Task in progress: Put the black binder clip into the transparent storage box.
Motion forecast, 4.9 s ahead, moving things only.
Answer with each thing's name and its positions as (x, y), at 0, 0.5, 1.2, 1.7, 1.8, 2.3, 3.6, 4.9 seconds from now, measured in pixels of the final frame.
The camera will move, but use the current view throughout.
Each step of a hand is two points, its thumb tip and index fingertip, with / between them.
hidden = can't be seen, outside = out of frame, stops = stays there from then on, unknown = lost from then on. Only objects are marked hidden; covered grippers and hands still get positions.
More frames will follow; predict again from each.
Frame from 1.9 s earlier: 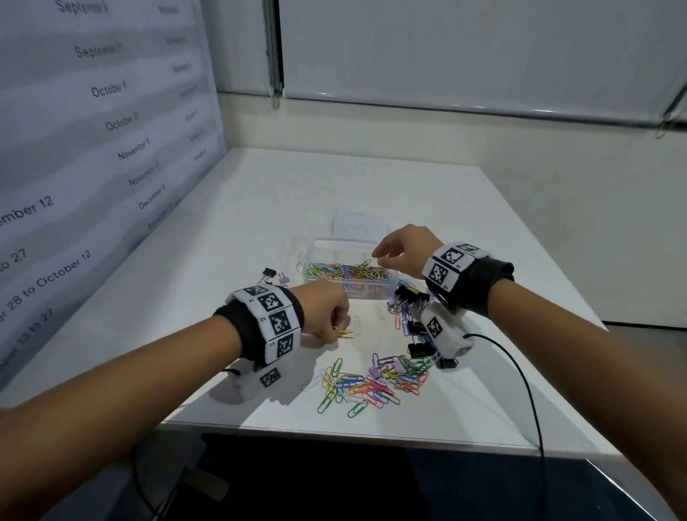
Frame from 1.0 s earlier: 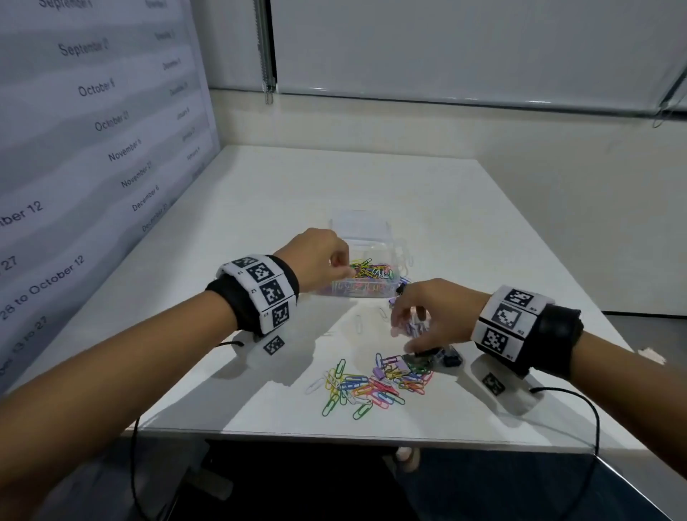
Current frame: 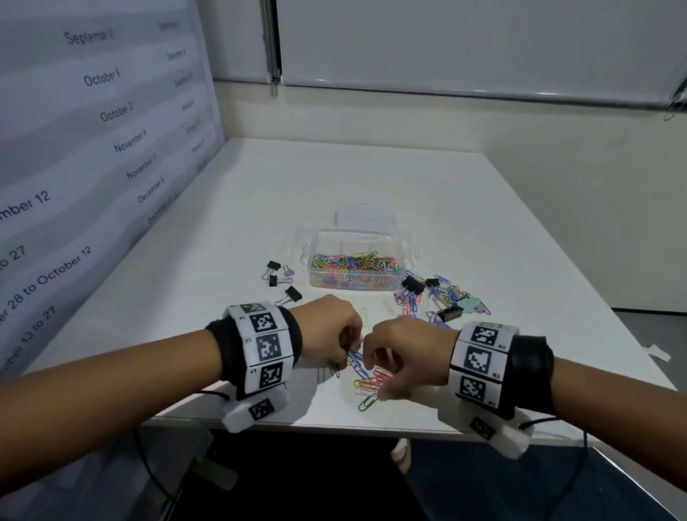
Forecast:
bunch of colored paper clips: (366, 375) (364, 370) (364, 370) (364, 370) (364, 370) (359, 367) (365, 353) (365, 356)
left hand: (348, 353)/(355, 345) (346, 316)/(349, 311) (342, 249)/(358, 249) (339, 347)/(347, 320) (348, 357)/(351, 322) (345, 377)/(346, 330) (356, 349)/(351, 334) (336, 244)/(353, 238)
right hand: (375, 393)/(367, 366) (378, 310)/(375, 307) (384, 252)/(371, 258) (376, 325)/(362, 325) (372, 333)/(361, 334) (376, 363)/(359, 339) (378, 346)/(371, 340) (375, 304)/(365, 305)

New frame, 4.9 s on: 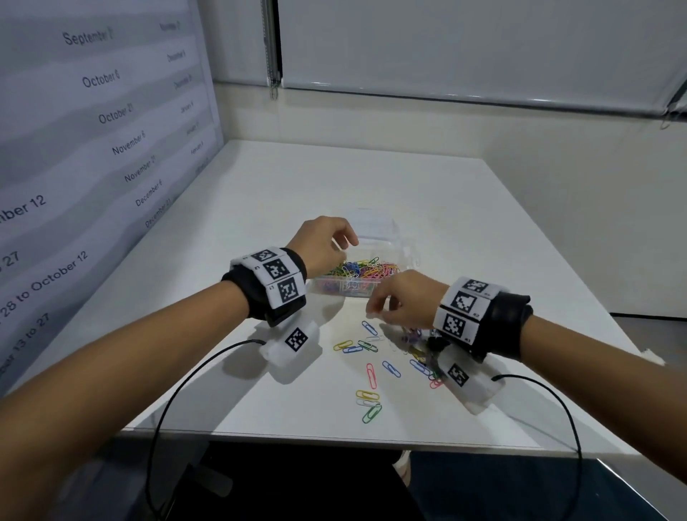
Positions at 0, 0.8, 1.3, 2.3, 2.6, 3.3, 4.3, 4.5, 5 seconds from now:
bunch of colored paper clips: (368, 365) (377, 379) (373, 368) (372, 346) (372, 281) (366, 273) hidden hidden hidden
bunch of colored paper clips: hidden hidden hidden hidden hidden hidden (416, 317) (416, 317) (404, 338)
left hand: (339, 251)/(355, 245) (386, 423)/(389, 361) (363, 380)/(359, 338) (356, 345)/(358, 339) (350, 286)/(355, 284) (361, 332)/(362, 312) (395, 318)/(404, 310) (402, 312)/(420, 302) (380, 332)/(411, 324)
right hand: (378, 313)/(367, 313) (409, 341)/(410, 346) (396, 388)/(391, 351) (393, 346)/(384, 343) (396, 288)/(386, 288) (398, 333)/(384, 337) (439, 328)/(439, 324) (453, 315)/(460, 311) (437, 315)/(430, 315)

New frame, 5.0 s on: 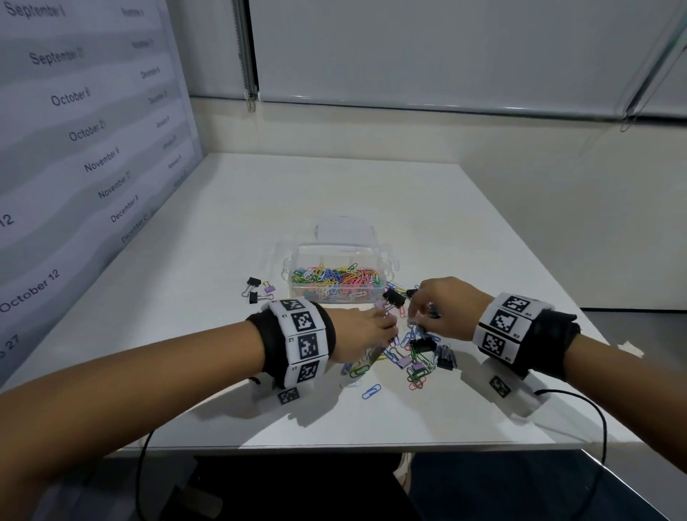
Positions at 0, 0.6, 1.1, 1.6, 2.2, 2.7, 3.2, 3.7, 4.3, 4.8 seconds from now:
purple binder clip: (404, 362) (404, 362) (404, 362) (412, 349) hidden hidden hidden hidden hidden hidden
bunch of colored paper clips: (384, 342) (355, 352) (358, 352) (368, 355) (359, 370) (354, 351) (358, 337) (346, 277) hidden hidden
left hand: (360, 337)/(391, 328) (346, 330)/(361, 334) (352, 358)/(361, 338) (374, 393)/(389, 327) (360, 397)/(378, 346) (347, 372)/(345, 333) (334, 345)/(336, 342) (329, 264)/(338, 264) (323, 319)/(336, 310) (333, 386)/(346, 333)
right hand: (414, 317)/(408, 318) (408, 316)/(399, 321) (393, 340)/(383, 341) (410, 359)/(409, 351) (402, 330)/(403, 325) (356, 370)/(349, 331) (368, 323)/(362, 322) (366, 258)/(357, 260) (366, 327)/(357, 323) (389, 369)/(368, 321)

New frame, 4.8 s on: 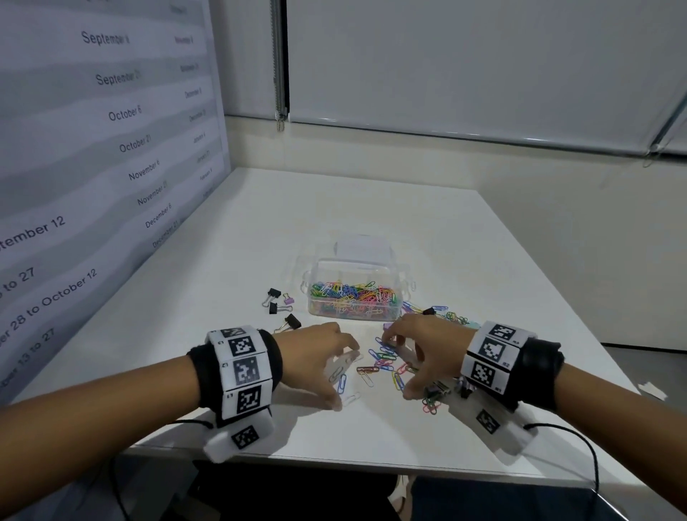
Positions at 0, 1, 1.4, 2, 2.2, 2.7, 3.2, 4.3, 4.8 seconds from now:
large black binder clip: (409, 321) (409, 321) (409, 321) (402, 326) (405, 328) (418, 340) (429, 319) hidden hidden
left hand: (347, 402)/(362, 349) (362, 372)/(363, 369) (364, 361)/(360, 360) (353, 277)/(355, 274) (375, 297)/(379, 298) (382, 342)/(394, 337) (357, 333)/(367, 332) (360, 389)/(368, 364) (371, 392)/(376, 363)
right hand: (402, 389)/(383, 339) (386, 299)/(379, 296) (390, 295)/(386, 295) (400, 327)/(391, 323) (406, 323)/(393, 320) (420, 352)/(404, 335) (417, 331)/(407, 322) (391, 388)/(378, 368) (399, 366)/(396, 361)

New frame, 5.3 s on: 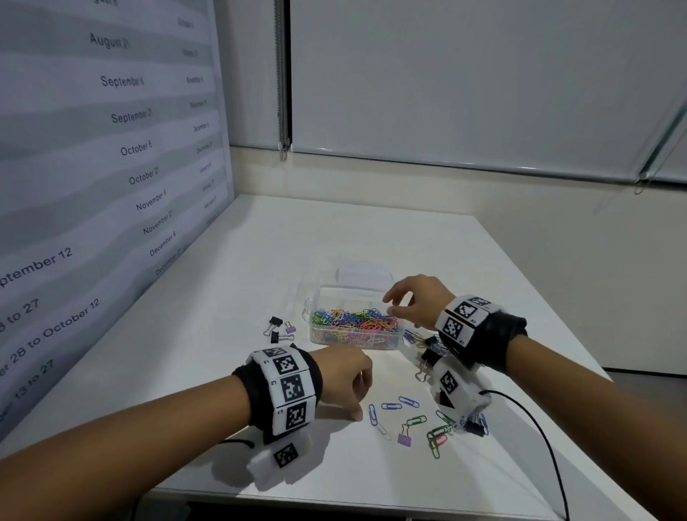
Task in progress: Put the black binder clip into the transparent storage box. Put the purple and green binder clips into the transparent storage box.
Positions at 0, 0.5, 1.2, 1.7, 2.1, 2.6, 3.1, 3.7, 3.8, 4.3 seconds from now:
transparent storage box: (355, 319) (355, 319) (355, 319) (355, 319) (355, 319) (365, 321) (344, 311) stops
left hand: (365, 412)/(370, 381) (353, 413)/(358, 406) (393, 430)/(393, 406) (372, 414)/(378, 409) (370, 358)/(371, 350) (347, 301)/(355, 303) (362, 326)/(362, 319) (408, 350)/(410, 342) (408, 363)/(408, 352) (424, 370)/(411, 358)
right hand: (386, 309)/(385, 304) (411, 417)/(402, 407) (406, 419)/(407, 416) (418, 399)/(412, 405) (386, 304)/(383, 305) (408, 336)/(416, 325) (410, 345)/(403, 344) (451, 328)/(448, 326) (453, 326)/(450, 325) (433, 346)/(428, 345)

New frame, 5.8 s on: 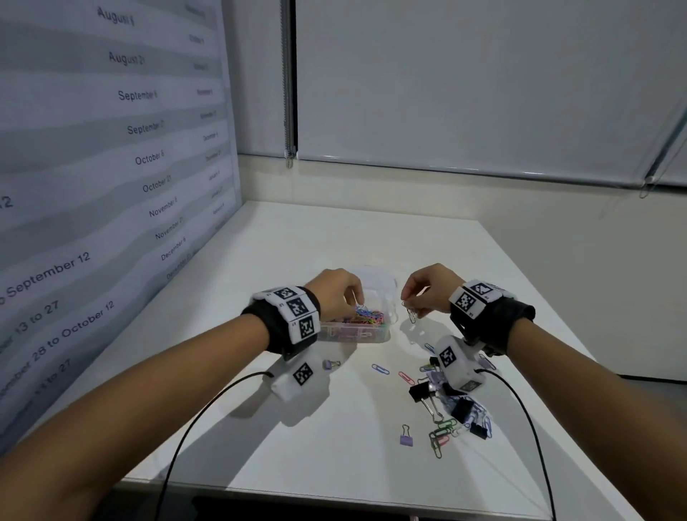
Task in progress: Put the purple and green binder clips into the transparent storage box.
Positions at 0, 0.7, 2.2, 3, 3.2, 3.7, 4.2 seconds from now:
left hand: (355, 307)/(361, 304) (371, 318)/(381, 317) (406, 360)/(413, 364) (377, 354)/(375, 349) (350, 319)/(358, 314) (391, 337)/(400, 334) (399, 390)/(402, 387)
right hand: (409, 303)/(409, 303) (413, 288)/(397, 289) (453, 371)/(441, 371) (397, 311)/(392, 308) (379, 291)/(373, 293) (444, 366)/(436, 358) (426, 391)/(420, 370)

